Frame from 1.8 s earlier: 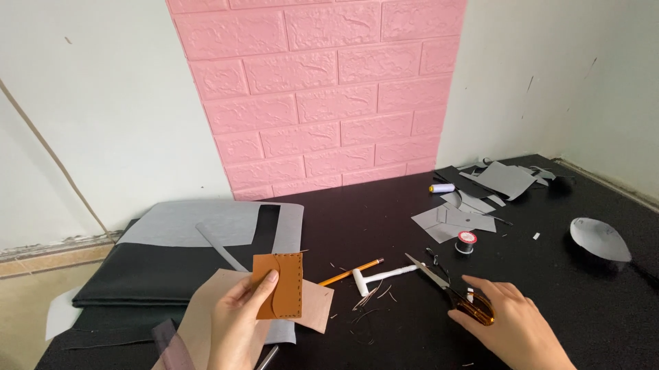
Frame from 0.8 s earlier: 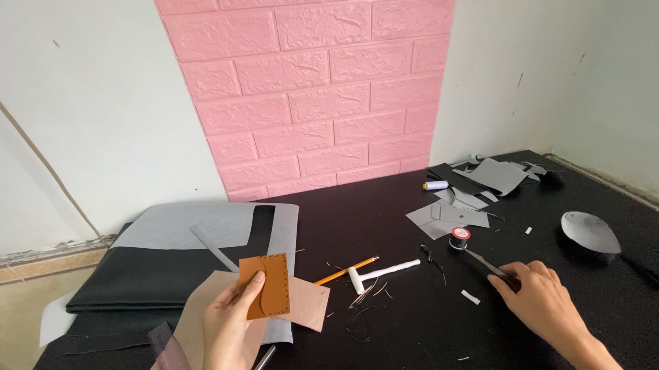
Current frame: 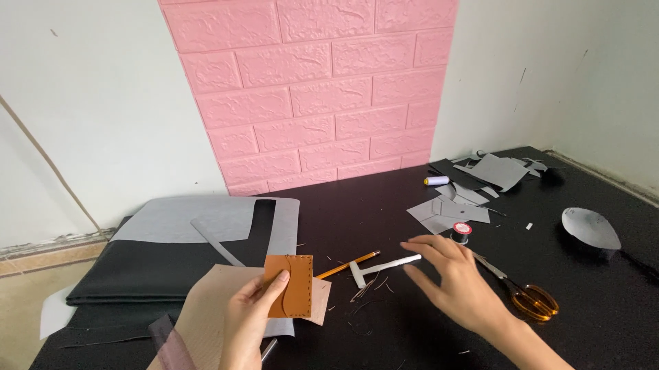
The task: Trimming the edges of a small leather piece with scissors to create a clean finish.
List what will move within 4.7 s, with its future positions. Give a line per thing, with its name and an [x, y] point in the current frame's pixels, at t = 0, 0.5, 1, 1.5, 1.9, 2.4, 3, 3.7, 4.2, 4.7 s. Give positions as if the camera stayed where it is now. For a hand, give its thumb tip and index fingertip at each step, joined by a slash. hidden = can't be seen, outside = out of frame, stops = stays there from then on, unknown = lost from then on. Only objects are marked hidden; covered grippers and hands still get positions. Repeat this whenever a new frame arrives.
small brown stitched leather piece: [288, 286] [283, 283] [280, 282] [278, 283] [279, 282] [282, 284] [292, 287] [298, 288] [321, 298] [324, 269]
left hand: [287, 275]/[285, 270] [277, 271]/[279, 267] [275, 270]/[277, 265] [274, 270]/[277, 267] [274, 270]/[276, 267] [278, 272]/[279, 268] [289, 274]/[290, 271] [297, 279]/[296, 271] [317, 279]/[320, 294] [321, 291]/[322, 294]
right hand: [409, 272]/[403, 247] [378, 310]/[367, 290] [386, 284]/[385, 285] [397, 300]/[382, 310] [399, 303]/[409, 314] [452, 325]/[451, 328] [496, 318]/[477, 308] [382, 297]/[376, 305] [342, 280]/[332, 289] [358, 272]/[340, 274]

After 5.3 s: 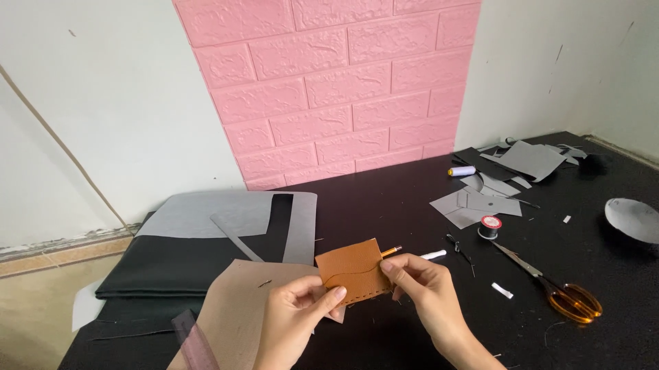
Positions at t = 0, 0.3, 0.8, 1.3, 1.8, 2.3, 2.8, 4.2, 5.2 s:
small brown stitched leather piece: [353, 271] [354, 268] [360, 263] [370, 275] [369, 278] [364, 279] [352, 285] [374, 283] [361, 286]
left hand: [344, 290]/[329, 311] [328, 280]/[330, 271] [328, 281]/[328, 265] [339, 287]/[342, 271] [340, 287]/[346, 286] [360, 299]/[355, 267] [358, 305]/[350, 303] [352, 299]/[359, 295] [356, 292]/[348, 280]
right hand: [384, 264]/[378, 276] [390, 263]/[383, 280] [395, 266]/[393, 286] [373, 276]/[365, 271] [371, 278]/[363, 271] [381, 265]/[358, 278] [371, 273]/[350, 292] [378, 281]/[368, 272] [373, 280]/[364, 271]

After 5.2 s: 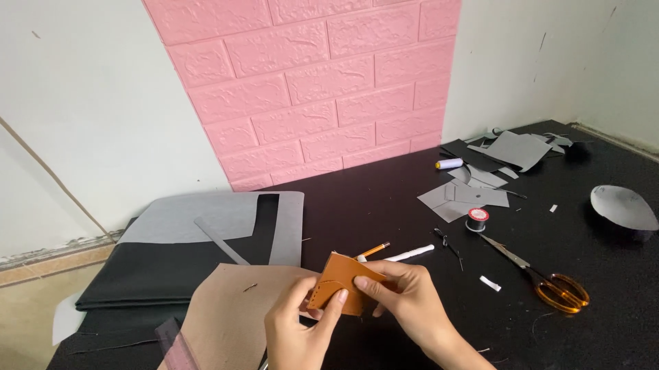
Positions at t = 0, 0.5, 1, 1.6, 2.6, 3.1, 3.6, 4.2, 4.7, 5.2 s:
small brown stitched leather piece: [346, 286] [335, 285] [328, 278] [335, 264] [334, 261] [319, 262] [318, 260] [325, 263] [316, 267] [313, 273]
left hand: [341, 293]/[333, 281] [328, 290]/[333, 281] [319, 293]/[324, 283] [309, 278]/[307, 264] [343, 294]/[343, 310] [335, 289]/[332, 290] [334, 289]/[331, 292] [337, 288]/[340, 284] [339, 297]/[341, 288] [338, 295]/[311, 247]
right hand: [358, 280]/[350, 270] [361, 283]/[346, 279] [365, 269]/[352, 268] [354, 284]/[348, 290] [354, 292]/[353, 295] [354, 286]/[355, 295] [349, 288]/[350, 282] [352, 291]/[349, 292] stops

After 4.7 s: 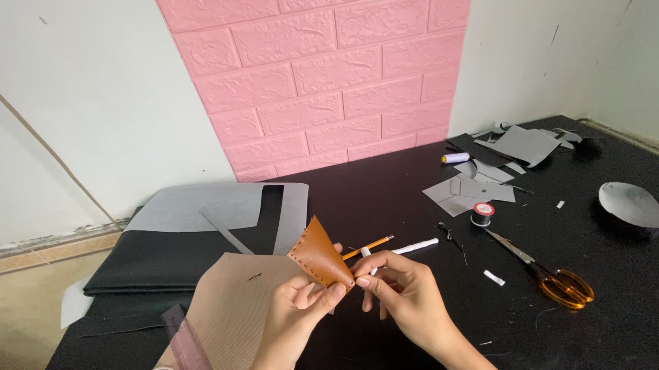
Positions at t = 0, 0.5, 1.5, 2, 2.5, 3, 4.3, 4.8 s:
small brown stitched leather piece: [320, 257] [317, 263] [303, 266] [301, 264] [300, 264] [299, 265] [303, 266] [305, 267]
scissors with amber handles: [539, 267] [539, 267] [539, 267] [539, 267] [543, 268] [570, 247] [614, 260] [627, 226]
left hand: [342, 287]/[345, 279] [342, 285]/[316, 237] [333, 285]/[329, 283] [328, 283]/[322, 284] [327, 281]/[324, 279] [327, 282]/[323, 278] [330, 285]/[327, 280] [332, 285]/[327, 281]
right hand: [358, 278]/[357, 280] [354, 278]/[355, 282] [346, 289]/[351, 297] [539, 283]/[534, 281] [571, 292]/[573, 289] [612, 271]/[613, 259] [641, 277]/outside unknown

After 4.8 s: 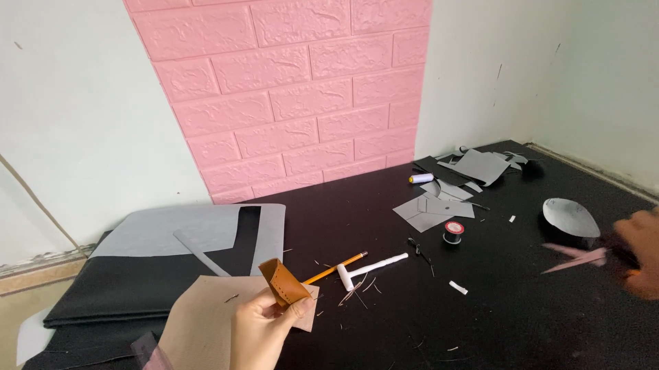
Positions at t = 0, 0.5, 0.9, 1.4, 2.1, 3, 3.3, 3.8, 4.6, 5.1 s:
small brown stitched leather piece: [284, 285] [279, 278] [270, 274] [268, 305] [293, 320] [301, 330] [304, 333] [245, 307] [285, 310] [276, 303]
scissors with amber handles: [563, 235] [570, 188] [384, 238] [356, 258] [342, 280] [342, 285] [340, 291] [351, 270] [379, 278] [413, 234]
left hand: [311, 301]/[306, 297] [307, 291]/[305, 293] [293, 282]/[296, 292] [293, 300]/[285, 304] [314, 299]/[305, 300] [315, 315]/[306, 313] [314, 329]/[309, 312] [277, 295]/[266, 297] [331, 311]/[315, 313] [313, 289]/[309, 299]

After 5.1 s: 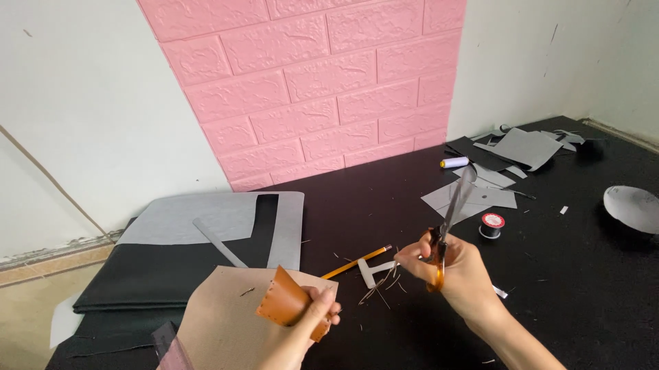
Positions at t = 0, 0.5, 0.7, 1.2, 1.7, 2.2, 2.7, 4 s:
small brown stitched leather piece: [289, 302] [289, 298] [289, 299] [288, 297] [288, 297] [302, 295] [301, 310] [257, 283]
scissors with amber handles: [443, 234] [426, 239] [431, 232] [430, 240] [422, 247] [389, 281] [395, 286] [367, 302]
left hand: [329, 288]/[325, 298] [270, 270]/[309, 286] [265, 270]/[310, 286] [240, 283]/[316, 286] [238, 286]/[317, 284] [269, 290]/[323, 284] [342, 299]/[331, 304] [298, 281]/[299, 280]
right hand: [401, 261]/[424, 260] [410, 259]/[428, 264] [410, 253]/[431, 260] [408, 255]/[429, 262] [394, 257]/[402, 278] [349, 313]/[341, 312] [345, 316]/[355, 335] [364, 330]/[400, 331]

